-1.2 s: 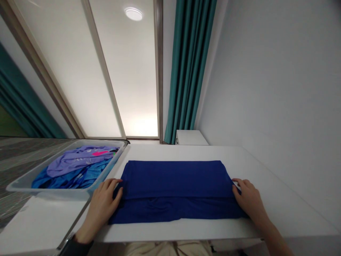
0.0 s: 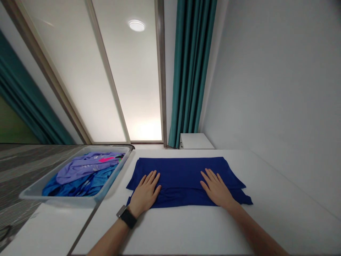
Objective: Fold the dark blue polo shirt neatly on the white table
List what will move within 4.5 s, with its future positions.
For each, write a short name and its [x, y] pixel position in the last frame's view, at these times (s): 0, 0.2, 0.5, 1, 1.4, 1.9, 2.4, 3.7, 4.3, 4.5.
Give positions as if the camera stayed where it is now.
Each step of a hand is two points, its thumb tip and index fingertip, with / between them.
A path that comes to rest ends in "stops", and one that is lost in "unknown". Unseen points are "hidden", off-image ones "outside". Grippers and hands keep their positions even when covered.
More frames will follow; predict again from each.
right hand: [200, 182]/[201, 172] [187, 183]/[187, 173] [167, 175]/[168, 166] [167, 179]/[169, 168] [166, 178]/[166, 171] [131, 192]/[132, 188] [149, 157]/[151, 162] [161, 194]/[156, 183] [160, 194]/[156, 183] [162, 187]/[158, 179]

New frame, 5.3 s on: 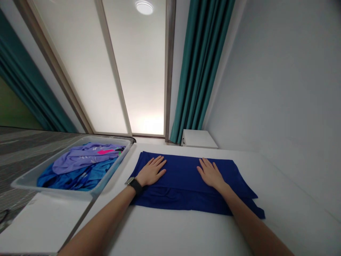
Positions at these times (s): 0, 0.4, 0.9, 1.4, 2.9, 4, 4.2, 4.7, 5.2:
dark blue polo shirt: [188, 181] [187, 182] [188, 180] [188, 181] [192, 192] [191, 195] [189, 193] [186, 181] [187, 182]
left hand: [166, 171]/[167, 161] [166, 169]/[167, 160] [165, 168]/[166, 159] [171, 187]/[167, 187] [169, 230]/[179, 226] [168, 192]/[172, 177] [163, 189]/[166, 175] [161, 176]/[164, 164] [161, 227]/[181, 205]
right hand: [198, 168]/[200, 160] [209, 164]/[209, 158] [188, 184]/[188, 178] [191, 176]/[190, 177] [226, 199]/[215, 204] [209, 193]/[204, 179] [207, 193]/[203, 180] [200, 178]/[196, 168] [224, 207]/[205, 194]

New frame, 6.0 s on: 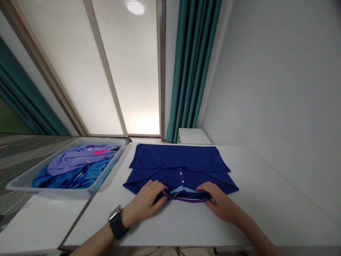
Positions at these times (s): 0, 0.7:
left hand: [164, 199]/[168, 197] [127, 198]/[133, 194]
right hand: [209, 200]/[196, 192] [178, 192]/[170, 191]

